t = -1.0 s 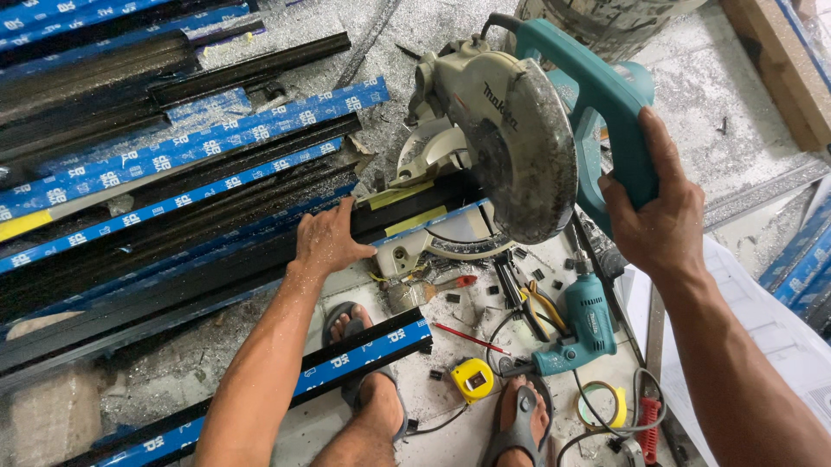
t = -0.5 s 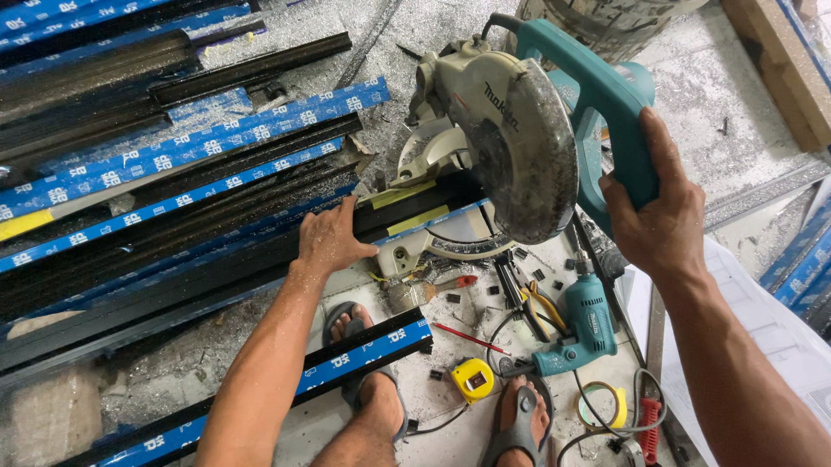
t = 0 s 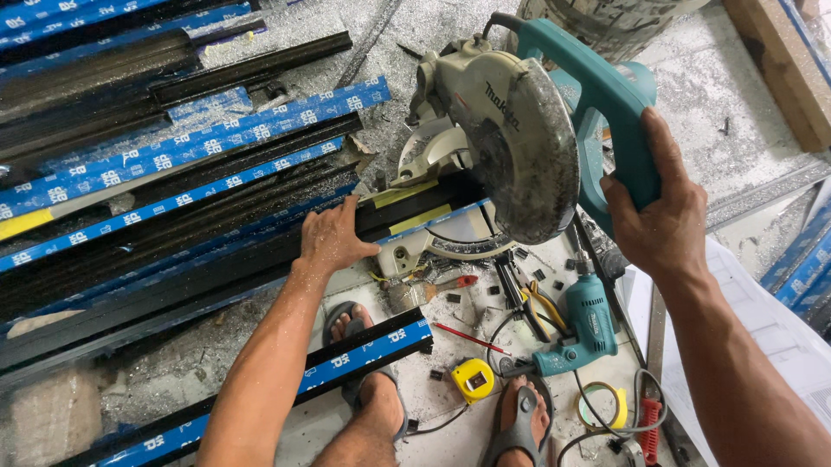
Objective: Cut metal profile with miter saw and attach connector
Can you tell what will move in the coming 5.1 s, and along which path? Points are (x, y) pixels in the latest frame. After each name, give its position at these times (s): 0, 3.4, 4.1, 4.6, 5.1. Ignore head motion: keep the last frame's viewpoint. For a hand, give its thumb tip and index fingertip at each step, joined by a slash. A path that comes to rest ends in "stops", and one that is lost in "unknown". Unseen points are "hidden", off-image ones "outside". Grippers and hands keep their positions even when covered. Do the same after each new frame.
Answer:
Makita miter saw head with teal handle: (548, 136) (555, 103) (545, 110) stops
long black metal profile with yellow tape: (240, 275) (226, 323) (224, 319) (232, 314) (232, 312)
small metal connector piece: (492, 322) (492, 322) (492, 322) (475, 283) (457, 243)
left hand: (379, 248)/(355, 194) (369, 305)/(353, 259) (375, 304)/(357, 251) (418, 289)/(403, 241) (436, 287)/(421, 229)
right hand: (611, 183)/(650, 112) (641, 73)/(653, 41) (603, 224)/(637, 201) (493, 349)/(489, 304) (461, 278)/(447, 218)

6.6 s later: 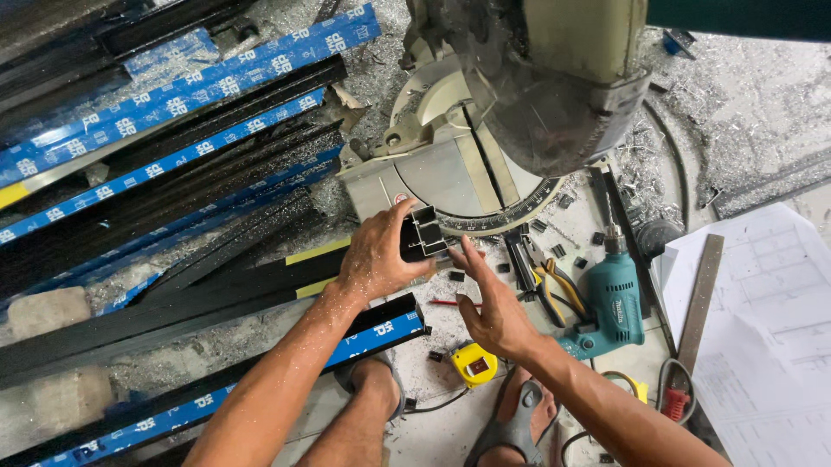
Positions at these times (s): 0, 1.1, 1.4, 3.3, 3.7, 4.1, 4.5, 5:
Makita miter saw head with teal handle: (565, 65) (565, 65) (565, 65) (571, 1) (565, 60) (565, 74) stops
long black metal profile with yellow tape: (227, 296) (226, 297) (217, 299) (233, 244) (229, 248) (226, 249) (235, 244) (235, 245)
small metal connector piece: (454, 249) (453, 231) (451, 231) (474, 305) stops
left hand: (437, 262)/(415, 198) (430, 262)/(412, 198) (431, 263)/(412, 197) (377, 221)/(340, 163) stops
right hand: (464, 299)/(467, 236) (461, 252)/(457, 181) (450, 260)/(444, 179) outside (689, 83)/outside (672, 132)/outside (672, 145)/outside (668, 148)/outside

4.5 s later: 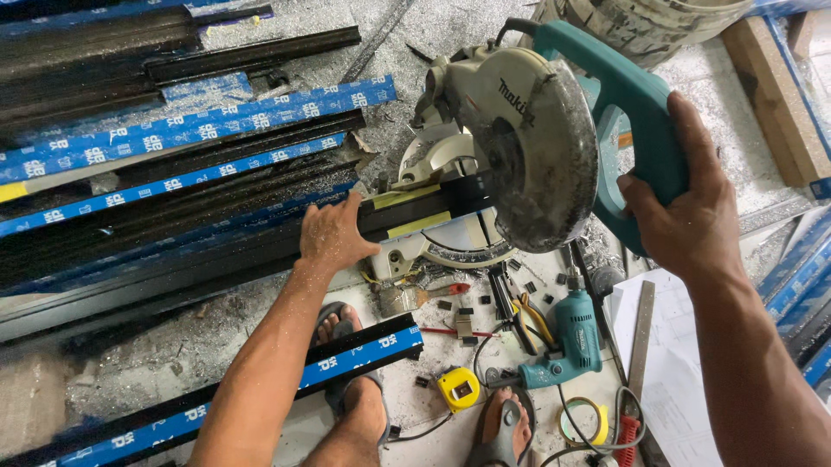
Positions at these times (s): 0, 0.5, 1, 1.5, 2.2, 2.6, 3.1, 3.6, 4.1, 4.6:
right hand: (631, 183)/(674, 98) (629, 185)/(675, 99) (629, 180)/(677, 94) (629, 184)/(674, 100) (627, 190)/(673, 107) (624, 192)/(670, 115) (622, 198)/(668, 123) (621, 202)/(668, 129) stops

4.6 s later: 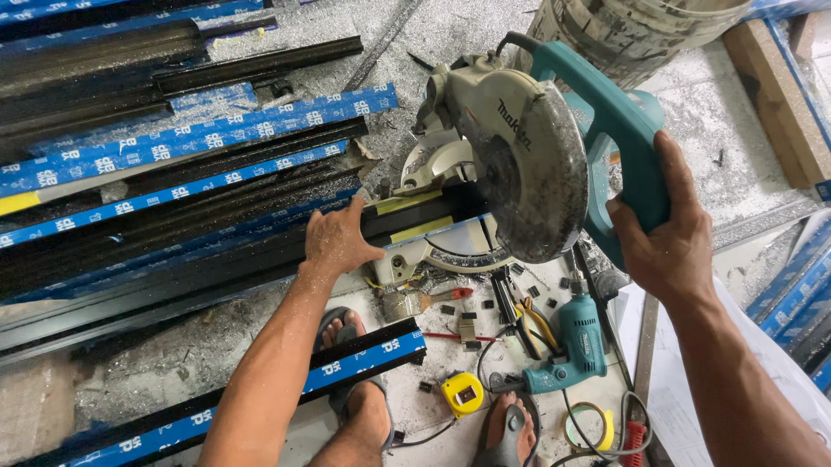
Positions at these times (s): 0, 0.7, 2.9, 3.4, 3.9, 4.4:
Makita miter saw head with teal handle: (556, 154) (556, 155) (567, 134) (558, 130) stops
long black metal profile with yellow tape: (247, 266) (247, 266) (229, 314) (239, 307) (245, 299) (246, 303)
small metal connector piece: (467, 330) (467, 330) (467, 330) (474, 329) (472, 249) (467, 247)
left hand: (384, 253)/(363, 197) (383, 253)/(363, 196) (365, 312)/(350, 257) (412, 300)/(400, 250) (446, 292)/(430, 231) (450, 279)/(433, 220)
right hand: (617, 208)/(663, 135) (616, 207)/(661, 137) (742, 78)/(723, 108) (481, 356)/(463, 310) (467, 278)/(461, 228) (458, 271)/(445, 224)

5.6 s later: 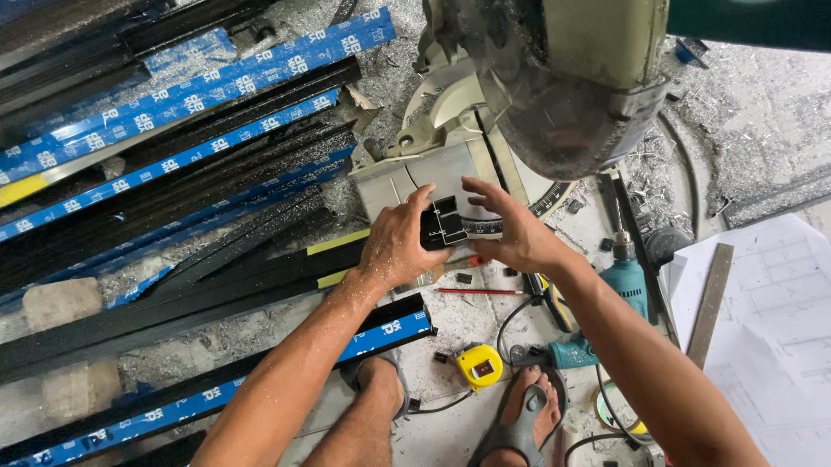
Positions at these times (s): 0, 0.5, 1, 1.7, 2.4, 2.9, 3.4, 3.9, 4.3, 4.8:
long black metal profile with yellow tape: (234, 296) (241, 290) (248, 290) (251, 294) (247, 295) (231, 298) (214, 303) stops
small metal connector piece: (480, 227) (473, 239) (477, 241) (479, 246) hidden hidden hidden hidden hidden hidden
teal corded electric drill: (625, 293) (625, 293) (625, 293) (625, 293) (625, 293) (618, 311) (788, 421) outside (487, 299) (441, 287)
left hand: (452, 253)/(434, 184) (458, 253)/(437, 187) (456, 251)/(439, 195) (462, 256)/(441, 199) (450, 255)/(442, 203) (454, 256)/(444, 205) stops
right hand: (475, 246)/(462, 177) (486, 283)/(483, 219) (486, 286)/(489, 223) (487, 293)/(489, 229) (633, 341)/(661, 341) (637, 317)/(624, 319) (821, 434)/(763, 382) outside (497, 306)/(530, 224) (452, 291)/(490, 237)

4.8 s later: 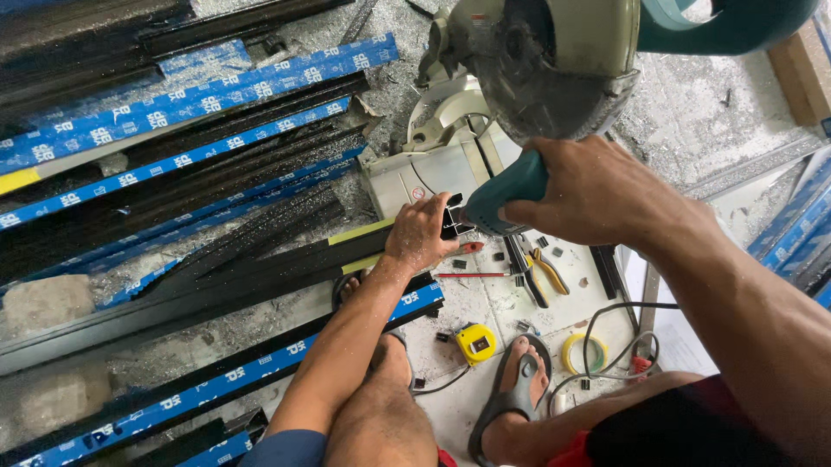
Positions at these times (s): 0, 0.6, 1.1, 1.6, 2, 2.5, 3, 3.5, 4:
right hand: (501, 216)/(520, 182) (496, 219)/(520, 196) (481, 218)/(506, 170) (485, 216)/(509, 169) (483, 213)/(510, 168) (485, 213)/(509, 167) stops

